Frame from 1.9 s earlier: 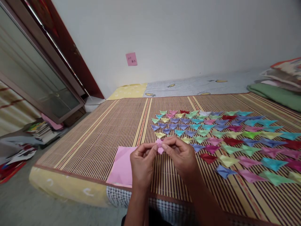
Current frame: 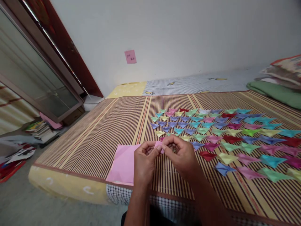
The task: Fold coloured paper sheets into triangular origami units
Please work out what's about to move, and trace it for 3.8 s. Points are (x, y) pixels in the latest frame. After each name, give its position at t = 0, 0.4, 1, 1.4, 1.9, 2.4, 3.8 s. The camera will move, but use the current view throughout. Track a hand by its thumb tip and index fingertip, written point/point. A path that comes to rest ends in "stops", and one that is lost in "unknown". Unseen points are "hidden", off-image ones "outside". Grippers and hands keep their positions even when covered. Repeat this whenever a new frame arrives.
left hand: (162, 144)/(160, 144) (159, 143)/(158, 145) (162, 144)/(161, 148) (161, 145)/(158, 149) (157, 143)/(153, 147) (163, 147)/(159, 146) (154, 141)/(156, 145)
right hand: (160, 145)/(163, 148) (160, 143)/(161, 147) (162, 143)/(163, 149) (161, 145)/(163, 151) (156, 149)/(160, 151) (164, 149)/(168, 153) (160, 144)/(159, 148)

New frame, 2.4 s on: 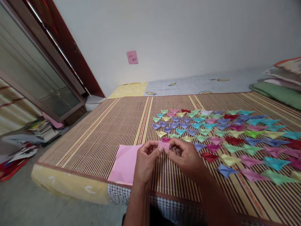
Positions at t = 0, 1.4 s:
small folded pink paper: (164, 147) (158, 143)
left hand: (165, 147)/(162, 146) (157, 141)/(158, 146)
right hand: (166, 149)/(171, 154) (163, 144)/(162, 148)

